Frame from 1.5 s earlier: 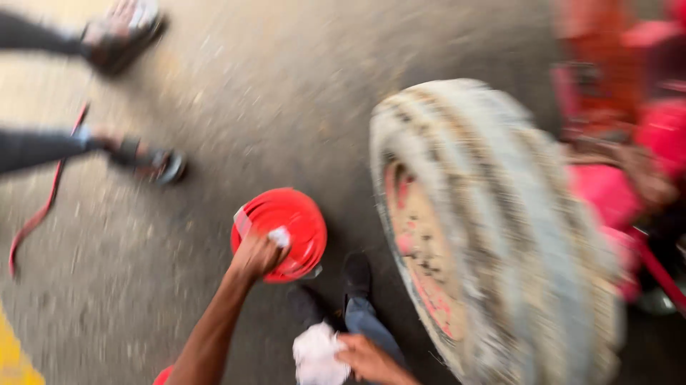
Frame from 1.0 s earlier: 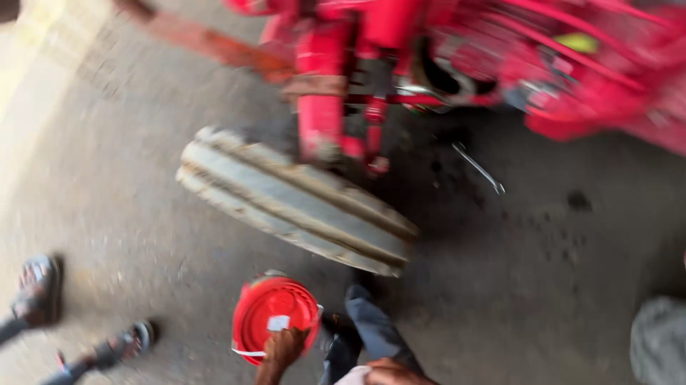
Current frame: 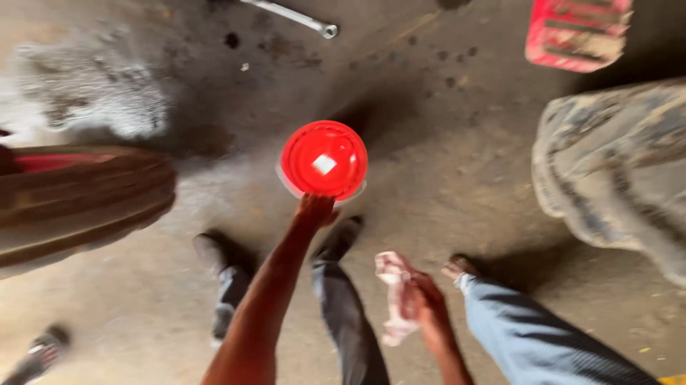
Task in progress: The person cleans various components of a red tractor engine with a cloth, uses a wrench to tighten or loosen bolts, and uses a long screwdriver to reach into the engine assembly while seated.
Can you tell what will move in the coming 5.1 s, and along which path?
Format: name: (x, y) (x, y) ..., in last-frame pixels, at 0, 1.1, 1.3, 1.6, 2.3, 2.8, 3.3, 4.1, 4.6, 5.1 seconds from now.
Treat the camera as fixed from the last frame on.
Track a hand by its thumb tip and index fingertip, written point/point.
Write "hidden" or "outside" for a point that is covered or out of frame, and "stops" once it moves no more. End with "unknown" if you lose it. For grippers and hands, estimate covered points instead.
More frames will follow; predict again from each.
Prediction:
red lidded bucket: (324, 163) (329, 115) (329, 115) (329, 115) hidden hidden hidden hidden hidden hidden
white cloth rag: (397, 296) (353, 260) (346, 292) (392, 262) hidden hidden hidden hidden hidden hidden
left hand: (338, 220)/(332, 204) (293, 215)/(295, 214) (300, 221)/(304, 222) (315, 248)/(316, 242) unknown
right hand: (412, 284)/(405, 276) (361, 262)/(352, 253) (358, 285)/(350, 282) (379, 253)/(383, 248) unknown

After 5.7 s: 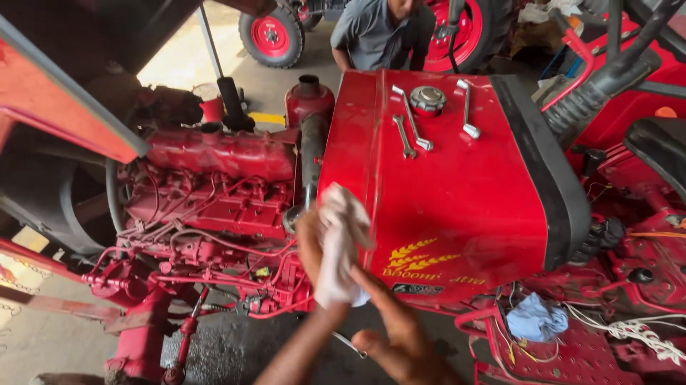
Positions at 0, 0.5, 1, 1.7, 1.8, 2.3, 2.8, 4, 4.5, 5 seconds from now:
white cloth rag: (340, 246) (417, 220) (410, 211) (408, 204) (409, 205) (410, 207) (412, 204) (426, 203) (363, 331) outside
left hand: (347, 231)/(345, 214) (421, 173)/(414, 179) (419, 165)/(412, 176) (401, 166)/(415, 159) (402, 166)/(416, 158) (405, 164)/(415, 160) (406, 161)/(415, 159) (424, 162)/(425, 156) (360, 297)/(359, 291) outside
right hand: (381, 315)/(371, 270) (471, 94)/(460, 92) (472, 105)/(458, 106) (466, 105)/(452, 106) (460, 106)/(446, 107) (449, 113)/(437, 106) (451, 105)/(439, 98) outside unknown

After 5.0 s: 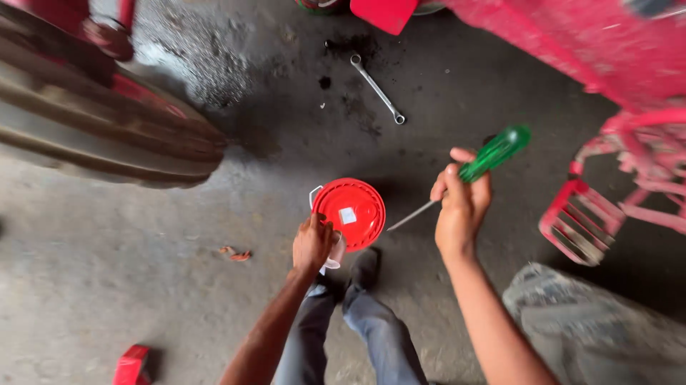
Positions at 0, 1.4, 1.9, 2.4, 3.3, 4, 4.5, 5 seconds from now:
white cloth rag: (333, 252) (365, 214) stops
long green-handled screwdriver: (459, 180) (423, 142) (430, 139) (427, 141) (424, 134) (417, 130) (413, 127) (409, 125)
left hand: (332, 225)/(323, 219) (383, 170)/(394, 159) (414, 161)/(415, 165) (417, 149)/(404, 163) (418, 143)/(407, 158) (413, 133)/(406, 153) (408, 129)/(403, 149) (402, 125)/(399, 147)
right hand: (451, 168)/(454, 154) (425, 126)/(423, 128) (429, 127)/(427, 129) (436, 92)/(430, 100) (461, 83)/(457, 90) (457, 80)/(452, 87) unknown

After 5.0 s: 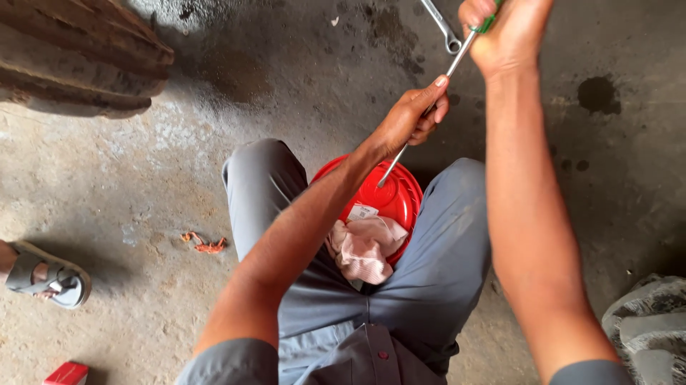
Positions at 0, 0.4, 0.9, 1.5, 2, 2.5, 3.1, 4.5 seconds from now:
long green-handled screwdriver: (448, 75) (438, 68) (431, 75) (433, 82) (433, 87) (436, 87) (429, 85) (443, 81)
left hand: (435, 76)/(431, 118) (425, 74)/(426, 111) (429, 82)/(428, 112) (427, 88)/(426, 123) (432, 92)/(428, 124) (434, 93)/(427, 127) (422, 89)/(420, 121) (437, 83)/(439, 111)
right hand: outside outside outside outside/(465, 4) outside/(468, 4) outside/(473, 13) outside/(448, 20) outside/(469, 15)

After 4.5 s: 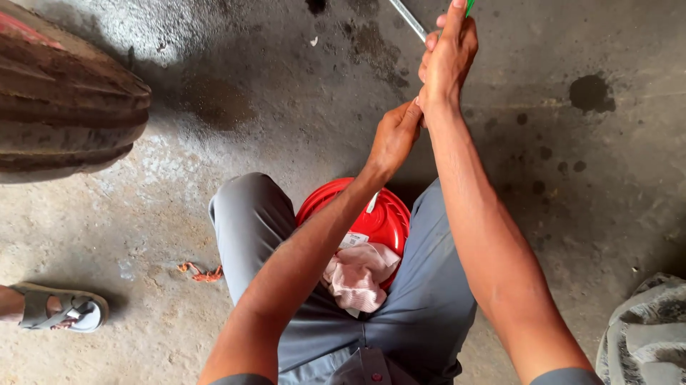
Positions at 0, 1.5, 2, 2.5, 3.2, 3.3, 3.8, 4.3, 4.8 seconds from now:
long green-handled screwdriver: (423, 96) (428, 98) (448, 104) (437, 119) (414, 118) (408, 128) (502, 58) (373, 146) (367, 153)
left hand: (417, 99)/(424, 125) (418, 110)/(430, 129) (428, 123)/(437, 142) (425, 129)/(429, 149) (409, 137)/(405, 152) (408, 140)/(403, 153) (362, 230)/(374, 208) (360, 218)/(363, 215) (359, 214)/(362, 209)

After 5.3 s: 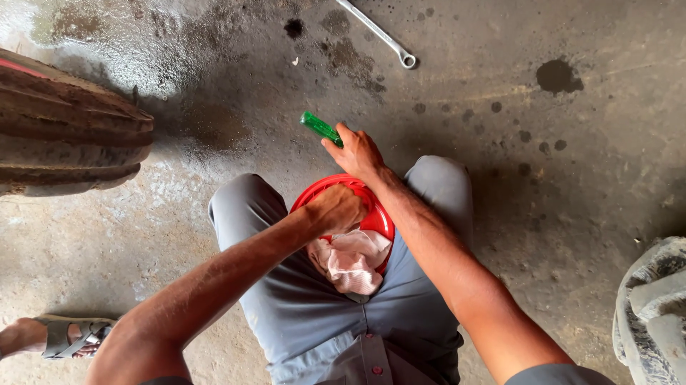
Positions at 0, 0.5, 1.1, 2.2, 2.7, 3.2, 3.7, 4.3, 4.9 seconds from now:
long green-handled screwdriver: (348, 153) (349, 152) (416, 104) (388, 111) (386, 111) (390, 135) (422, 82) (365, 140) (366, 143)
left hand: (353, 216)/(350, 213) (357, 217)/(354, 215) (394, 164)/(389, 177) (386, 159)/(376, 175) (387, 157)/(378, 177) (392, 157)/(379, 158) (370, 171)/(369, 164) (369, 213)/(370, 208) (364, 219)/(355, 211)
right hand: (324, 142)/(340, 141) (325, 135)/(341, 135) (435, 20)/(431, 45) (404, 40)/(389, 62) (397, 43)/(386, 63) (395, 57)/(380, 79) outside/(437, 10) (341, 127)/(360, 127) (346, 131)/(362, 127)

